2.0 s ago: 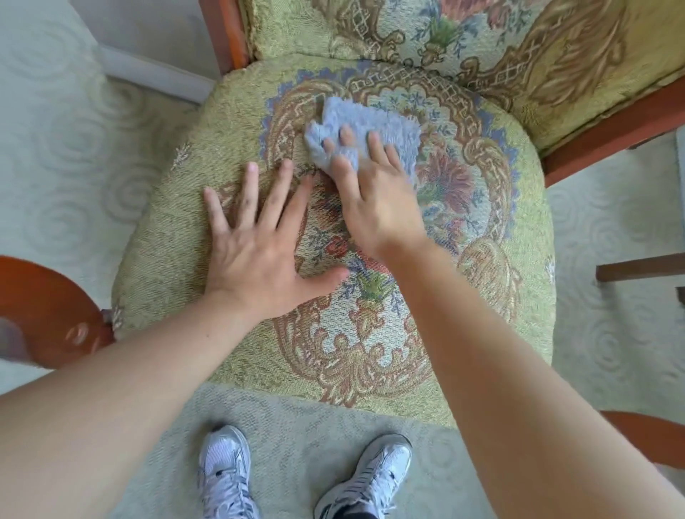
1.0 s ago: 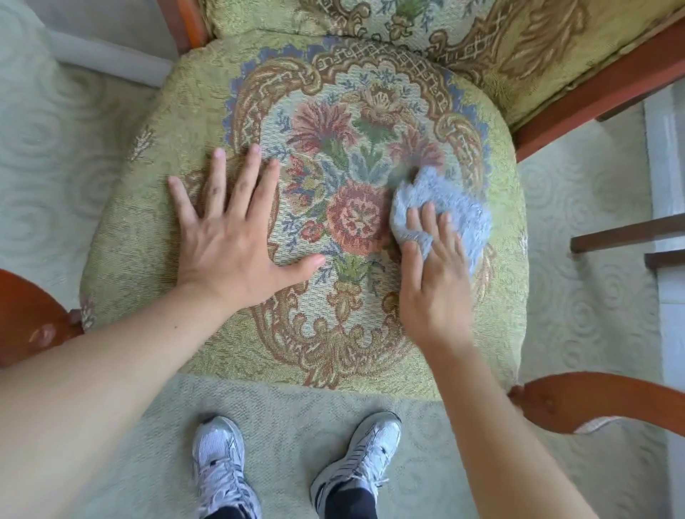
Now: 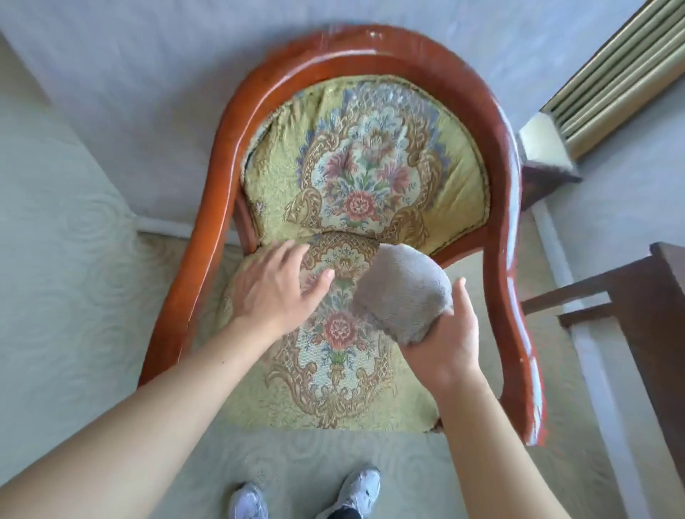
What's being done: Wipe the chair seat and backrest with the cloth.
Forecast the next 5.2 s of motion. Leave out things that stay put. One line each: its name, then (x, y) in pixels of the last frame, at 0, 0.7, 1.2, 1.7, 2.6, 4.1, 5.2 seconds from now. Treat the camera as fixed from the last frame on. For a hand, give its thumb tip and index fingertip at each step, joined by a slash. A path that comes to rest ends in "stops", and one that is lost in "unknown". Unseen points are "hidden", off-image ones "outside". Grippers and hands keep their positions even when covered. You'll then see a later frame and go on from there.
gray cleaning cloth: (402, 293) (463, 163) (456, 131) (450, 102) (401, 106) (445, 117) (407, 105)
left hand: (330, 270)/(305, 245) (336, 90)/(283, 40) (308, 102)/(256, 52) (302, 106)/(251, 64) (311, 104)/(253, 65) (310, 99)/(253, 66) (306, 99)/(250, 73)
right hand: (458, 279)/(410, 273) (504, 144)/(464, 149) unknown

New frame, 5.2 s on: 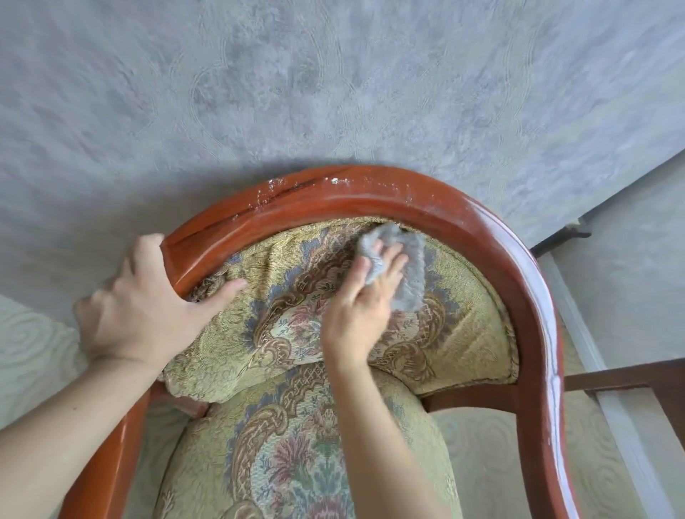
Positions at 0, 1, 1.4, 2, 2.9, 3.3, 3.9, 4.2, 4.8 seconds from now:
gray cleaning cloth: (394, 268) (359, 259) (423, 252) (527, 240) (326, 177) (291, 187) (499, 218) (330, 170) (377, 178)
left hand: (245, 280)/(161, 250) (243, 276)/(165, 251) (236, 272)/(171, 250) (285, 230)/(224, 190) (276, 226)/(222, 221) (245, 231)/(216, 224) (280, 233)/(222, 221) (280, 227)/(221, 228) (281, 228)/(218, 219)
right hand: (365, 259)/(395, 243) (326, 256)/(342, 231) unknown

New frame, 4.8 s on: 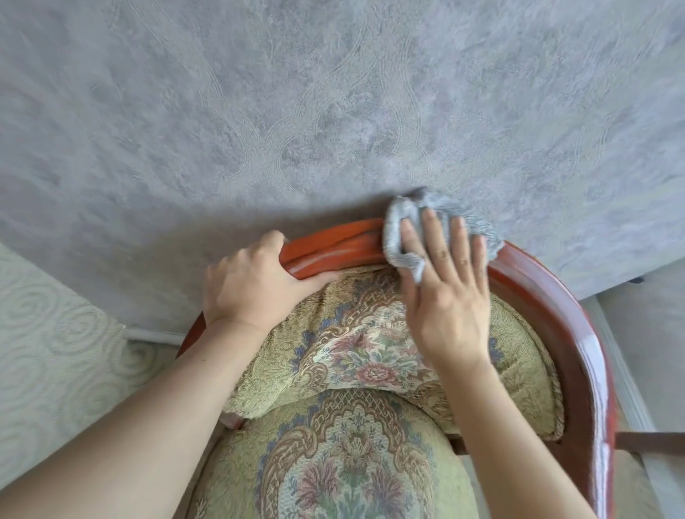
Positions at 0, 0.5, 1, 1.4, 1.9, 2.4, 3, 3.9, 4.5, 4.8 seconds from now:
gray cleaning cloth: (437, 231) (574, 306) (525, 260) (602, 351) (376, 241) (547, 278) (442, 235) (412, 236) (435, 237) (367, 230)
right hand: (412, 262)/(416, 219) (550, 297)/(572, 279) (497, 281)/(509, 245) (579, 340)/(604, 323) (350, 280)/(349, 238) (525, 290)/(548, 259) (422, 273)/(430, 230) (394, 279)/(404, 234) (400, 258)/(412, 227) (359, 266)/(358, 227)

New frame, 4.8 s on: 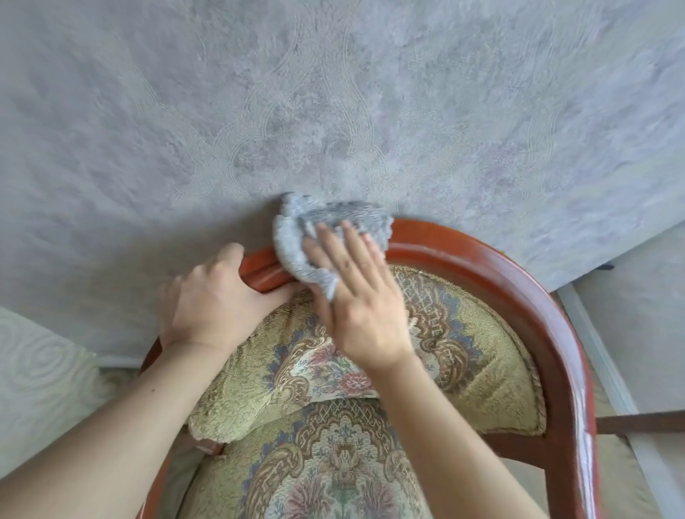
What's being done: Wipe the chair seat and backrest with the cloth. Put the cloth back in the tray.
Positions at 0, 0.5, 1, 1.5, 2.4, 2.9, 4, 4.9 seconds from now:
gray cleaning cloth: (330, 235) (544, 286) (341, 239) (486, 498) hidden hidden hidden hidden
left hand: (310, 284)/(246, 278) (308, 284)/(250, 278) (305, 282)/(247, 271) (413, 343)/(399, 300) unknown
right hand: (324, 273)/(321, 233) (541, 302)/(558, 277) (312, 278)/(306, 252) (521, 420)/(543, 518) unknown

